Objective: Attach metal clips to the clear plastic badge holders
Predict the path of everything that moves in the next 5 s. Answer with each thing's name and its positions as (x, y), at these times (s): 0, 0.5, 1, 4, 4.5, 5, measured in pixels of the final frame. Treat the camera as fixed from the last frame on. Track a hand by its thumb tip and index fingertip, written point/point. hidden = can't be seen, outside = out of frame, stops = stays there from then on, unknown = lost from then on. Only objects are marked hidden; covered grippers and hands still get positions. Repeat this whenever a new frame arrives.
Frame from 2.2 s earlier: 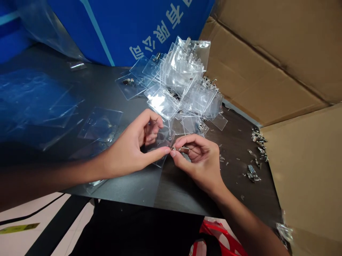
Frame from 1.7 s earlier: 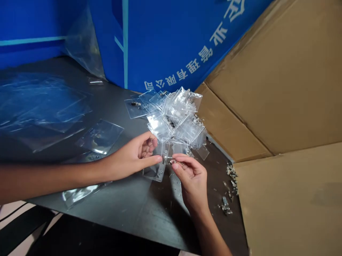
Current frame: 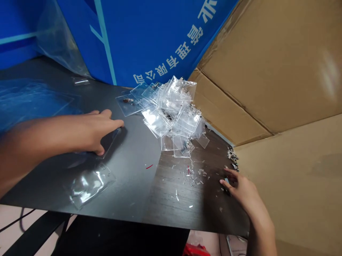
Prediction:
clear plastic badge holder: (182, 146) (182, 146) (179, 147) (186, 154) stops
clear plastic badge holder: (111, 143) (119, 137) (131, 139) (142, 160) stops
left hand: (102, 141)/(120, 128) (112, 129)/(120, 129) (131, 130)/(134, 135) (147, 151)/(154, 152) unknown
right hand: (222, 179)/(222, 171) (186, 152)/(187, 143) (192, 147)/(192, 146) (171, 167)/(170, 171) (172, 163)/(171, 167) (175, 160)/(177, 165)

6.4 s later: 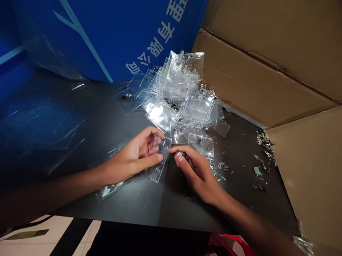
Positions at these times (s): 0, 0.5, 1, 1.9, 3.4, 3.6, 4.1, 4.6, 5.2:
clear plastic badge holder: (157, 156) (147, 157) (144, 156) (157, 165) (159, 165) (159, 162) (160, 159) (157, 160) (184, 139)
small metal clip: (181, 155) (180, 168) (180, 162) (170, 173) (171, 174) (172, 171) (174, 173) (177, 158) (191, 125)
left hand: (167, 156)/(164, 141) (160, 148)/(173, 136) (164, 152)/(169, 144) (165, 158)/(167, 149) (168, 169)/(166, 147) (169, 165)/(163, 145) (168, 167)/(159, 147) (171, 161)/(161, 148) (165, 146)/(163, 148)
right hand: (177, 157)/(168, 154) (161, 171)/(170, 177) (172, 169)/(181, 178) (164, 179)/(181, 188) (170, 177)/(170, 188) (171, 177)/(171, 187) (167, 176)/(180, 187) (171, 163)/(168, 159) (191, 118)/(191, 121)

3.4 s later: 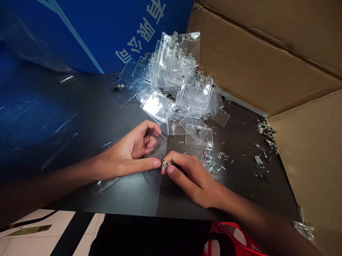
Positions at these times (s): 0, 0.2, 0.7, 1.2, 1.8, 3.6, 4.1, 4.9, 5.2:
clear plastic badge holder: (154, 156) (154, 153) (156, 150) (153, 152) (180, 129) (192, 101) stops
clear plastic badge holder: (108, 183) (108, 183) (108, 183) (108, 183) (108, 183) hidden (151, 147) (147, 146) (147, 149)
small metal clip: (167, 164) (167, 161) (170, 163) (173, 148) (186, 112) hidden hidden hidden hidden
small metal clip: hidden hidden hidden hidden hidden (254, 155) (239, 142) (175, 136) (171, 140)
left hand: (162, 159)/(161, 137) (164, 155)/(158, 136) (163, 158)/(153, 137) (165, 151)/(156, 139) (159, 135)/(158, 139) unknown
right hand: (165, 167)/(166, 178) (166, 167)/(167, 177) (162, 167)/(177, 177) (167, 153)/(164, 150) (185, 104)/(186, 109) (257, 156)/(253, 152) (238, 142)/(236, 143) (177, 138)/(170, 144) (169, 143)/(166, 151)

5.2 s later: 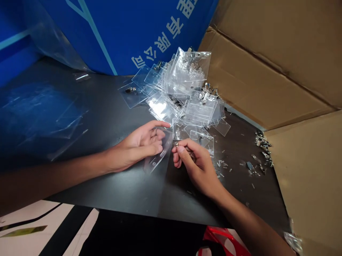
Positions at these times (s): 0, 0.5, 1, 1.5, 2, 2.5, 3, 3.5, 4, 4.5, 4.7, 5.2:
clear plastic badge holder: (158, 151) (153, 153) (159, 157) (161, 155) (158, 152) (159, 150) (161, 150) (159, 155) (160, 147) (183, 114) (192, 105) (199, 113)
small metal clip: (178, 144) (170, 156) (171, 157) (169, 163) (174, 159) (172, 156) (172, 160) (172, 160) (180, 146) (195, 104) (203, 87) hidden
left hand: (169, 151)/(170, 126) (158, 160)/(177, 139) (168, 159)/(174, 137) (167, 156)/(172, 135) (165, 153)/(168, 134) (169, 155)/(170, 136) (172, 159)/(169, 141) (173, 163)/(168, 141) (165, 140)/(162, 134) (159, 135)/(159, 136) (159, 137)/(158, 138) (154, 141)/(153, 144)
right hand: (176, 147)/(172, 155) (168, 160)/(166, 164) (168, 160)/(165, 166) (167, 164)/(166, 170) (168, 162)/(163, 166) (169, 161)/(168, 167) (171, 164)/(167, 171) (168, 164)/(167, 172) (174, 148)/(171, 148) (190, 99)/(193, 101) (202, 79)/(208, 74) (249, 143)/(254, 139)

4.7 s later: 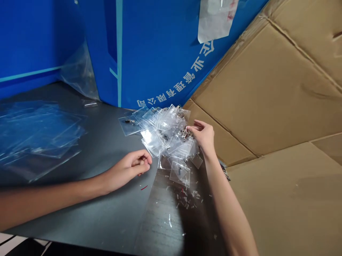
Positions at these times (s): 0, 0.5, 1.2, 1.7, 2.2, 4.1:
clear plastic badge holder: (178, 142) (183, 149) stops
small metal clip: hidden hidden hidden hidden (225, 183) (176, 174)
left hand: (151, 165)/(149, 166) (146, 169)/(143, 171) (114, 149)/(111, 147) (78, 133)/(68, 133) unknown
right hand: (186, 127)/(190, 123) (218, 178)/(222, 175) (224, 185)/(223, 185) (227, 186)/(227, 182) (224, 185)/(222, 184) (174, 175)/(164, 168)

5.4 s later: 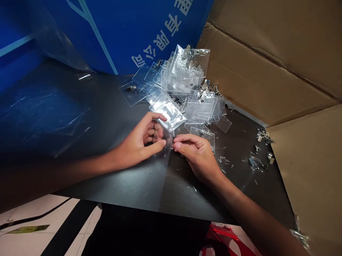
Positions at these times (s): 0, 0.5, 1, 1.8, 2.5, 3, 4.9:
clear plastic badge holder: (163, 142) (163, 144) (162, 141) (161, 143) (161, 144) (171, 140) (189, 107)
small metal clip: (177, 144) (175, 148) (183, 148) (175, 146) (179, 148) (181, 138) hidden
right hand: (172, 145)/(173, 143) (166, 151)/(174, 145) (168, 153)/(176, 145) (167, 154)/(176, 143) (167, 153)/(174, 147) (174, 141)/(182, 137) (255, 148)/(253, 149)

